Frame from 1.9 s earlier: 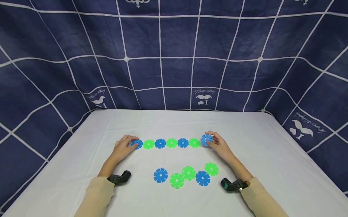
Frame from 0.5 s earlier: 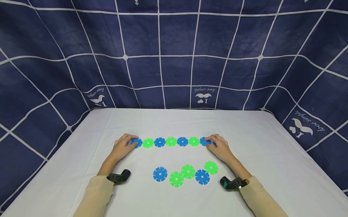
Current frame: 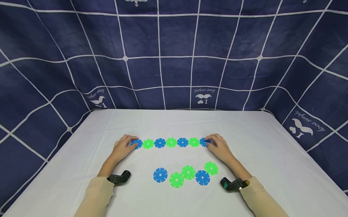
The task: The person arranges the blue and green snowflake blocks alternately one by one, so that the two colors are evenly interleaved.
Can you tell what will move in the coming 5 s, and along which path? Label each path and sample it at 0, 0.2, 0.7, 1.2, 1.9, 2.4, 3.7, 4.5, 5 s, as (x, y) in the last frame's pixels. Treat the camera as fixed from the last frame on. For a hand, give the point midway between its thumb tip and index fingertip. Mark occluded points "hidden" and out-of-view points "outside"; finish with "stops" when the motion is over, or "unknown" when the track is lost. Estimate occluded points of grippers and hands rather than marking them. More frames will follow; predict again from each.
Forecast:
green snowflake block: (188, 172) (188, 172) (188, 172) (188, 173) (188, 172) (189, 170) (204, 150) (217, 140) (218, 140)
right hand: (204, 143) (200, 144) (187, 165) (187, 173) (187, 174) (187, 171) (201, 148) (216, 137) (218, 138)

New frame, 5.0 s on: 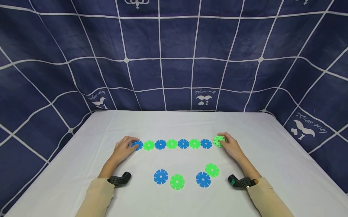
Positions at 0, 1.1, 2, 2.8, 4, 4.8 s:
blue snowflake block: (203, 180) (203, 180) (203, 180) (203, 180) (204, 180) (207, 173)
right hand: (219, 139) (217, 142) (214, 138) (198, 163) (202, 183) (203, 173)

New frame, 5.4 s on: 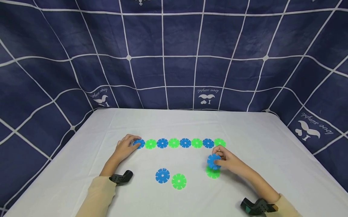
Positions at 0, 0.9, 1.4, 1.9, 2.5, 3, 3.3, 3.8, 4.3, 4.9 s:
blue snowflake block: (214, 162) (234, 142) (233, 142) stops
right hand: (213, 160) (236, 139) (233, 140) (232, 142) (230, 143) (230, 143) (231, 141) (217, 152) (208, 166) (208, 170)

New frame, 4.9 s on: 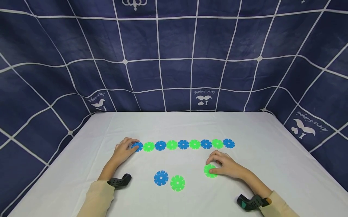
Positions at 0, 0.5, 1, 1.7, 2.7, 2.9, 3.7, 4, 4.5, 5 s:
green snowflake block: (210, 171) (211, 167) (220, 150) (242, 137) (240, 142) stops
right hand: (206, 170) (209, 167) (219, 148) (246, 137) (243, 144) (243, 145) (242, 146) (242, 145) (239, 142) (226, 144)

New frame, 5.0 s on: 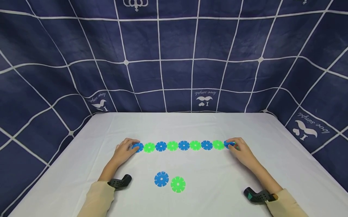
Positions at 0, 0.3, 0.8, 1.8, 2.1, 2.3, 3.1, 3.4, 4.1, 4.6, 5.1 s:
right hand: (227, 145) (216, 151) (196, 168) (161, 178) (161, 178) (160, 177) (160, 180) (160, 181) (159, 179) (160, 177) (163, 173)

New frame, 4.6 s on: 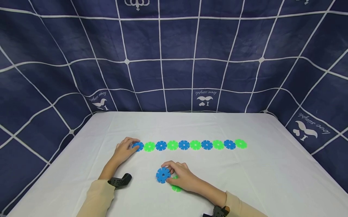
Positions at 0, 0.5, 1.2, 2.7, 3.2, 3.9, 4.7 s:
blue snowflake block: (163, 175) (166, 173) (186, 158) (252, 135) (254, 140) (252, 142) (251, 142)
right hand: (161, 176) (164, 172) (183, 155) (255, 132) (256, 138) (255, 141) (249, 127)

